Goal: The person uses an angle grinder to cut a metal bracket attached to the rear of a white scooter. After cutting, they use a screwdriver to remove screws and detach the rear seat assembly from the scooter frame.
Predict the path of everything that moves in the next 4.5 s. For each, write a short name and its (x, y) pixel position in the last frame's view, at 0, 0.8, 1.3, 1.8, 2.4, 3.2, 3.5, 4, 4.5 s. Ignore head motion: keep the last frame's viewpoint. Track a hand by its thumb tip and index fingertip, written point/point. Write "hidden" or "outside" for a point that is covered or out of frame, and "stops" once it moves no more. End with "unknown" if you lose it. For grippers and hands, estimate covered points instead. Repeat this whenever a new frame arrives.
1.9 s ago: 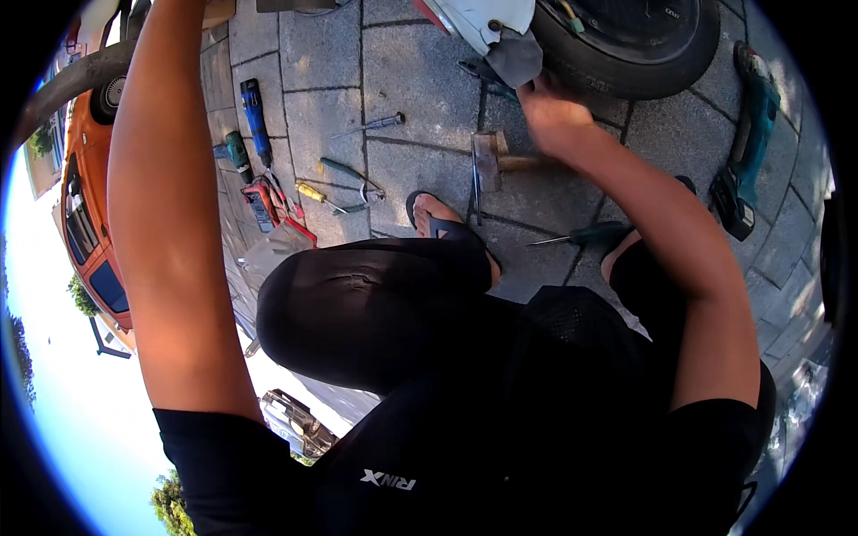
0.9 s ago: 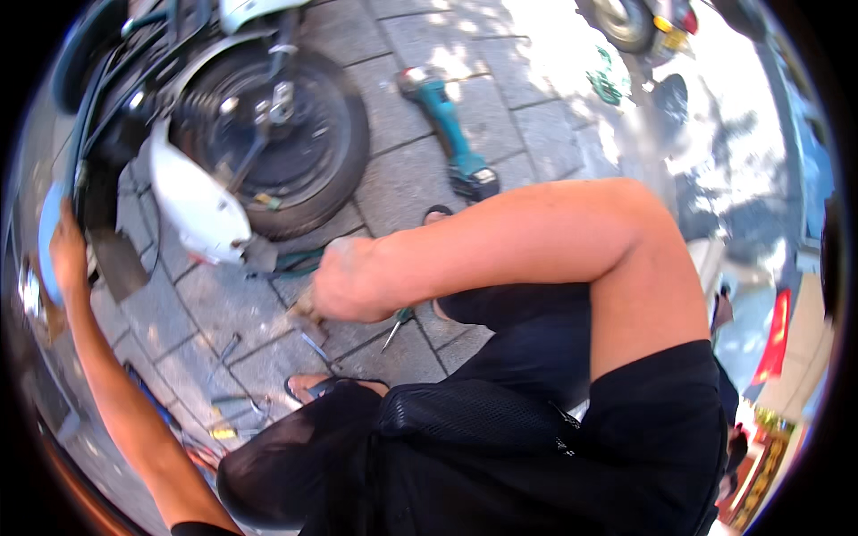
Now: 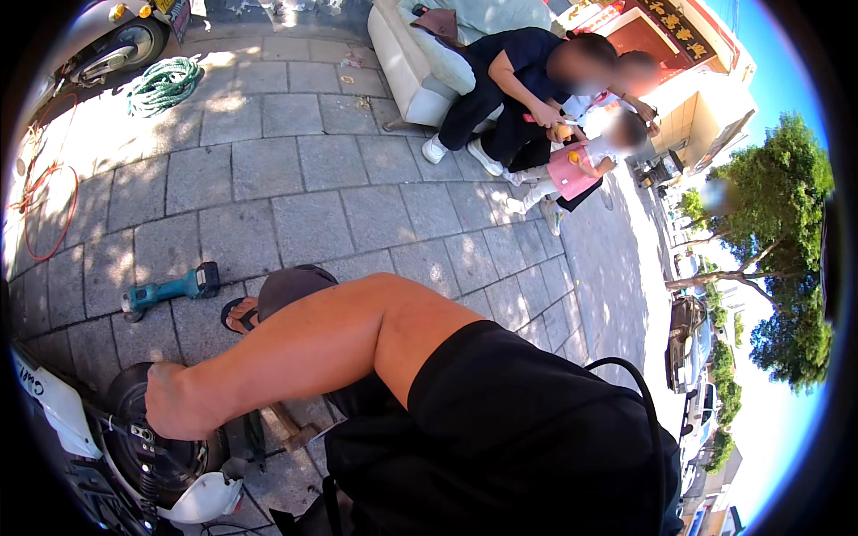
right hand: (193, 422)/(182, 410) (184, 419)/(173, 411) (165, 404)/(160, 404) (169, 426)/(164, 424) (172, 377)/(165, 365) (188, 385)/(181, 372) (186, 388)/(181, 379) (176, 401)/(171, 395) (176, 294)/(179, 273)

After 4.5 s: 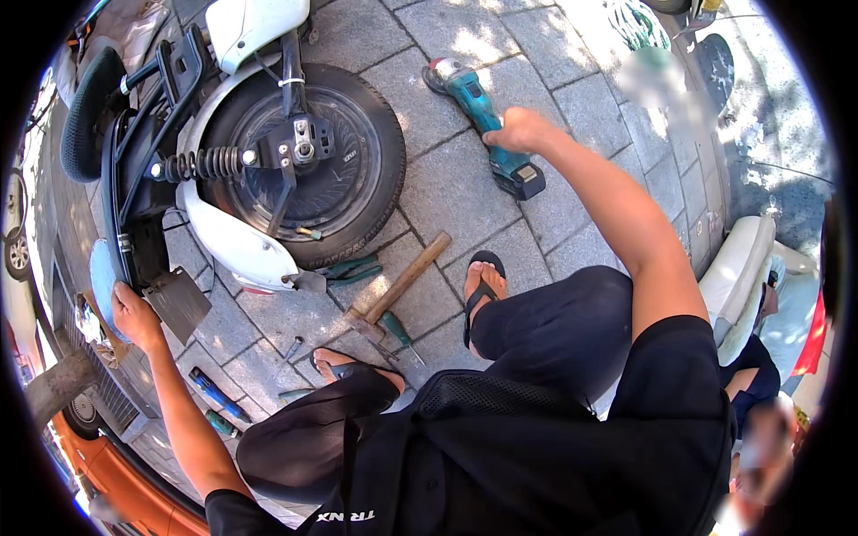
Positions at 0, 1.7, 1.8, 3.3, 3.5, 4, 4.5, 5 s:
teal cordless angle grinder: (487, 126) (219, 304) (230, 310) (208, 296) stops
left hand: (117, 284)/(119, 282) (296, 332)/(284, 310) (294, 334)/(286, 327) (258, 328)/(229, 335) (256, 327)/(226, 334) stops
right hand: (489, 138)/(509, 134) (191, 238)/(190, 296) (196, 243)/(196, 301) (203, 311)/(209, 313) (201, 311)/(208, 313) stops

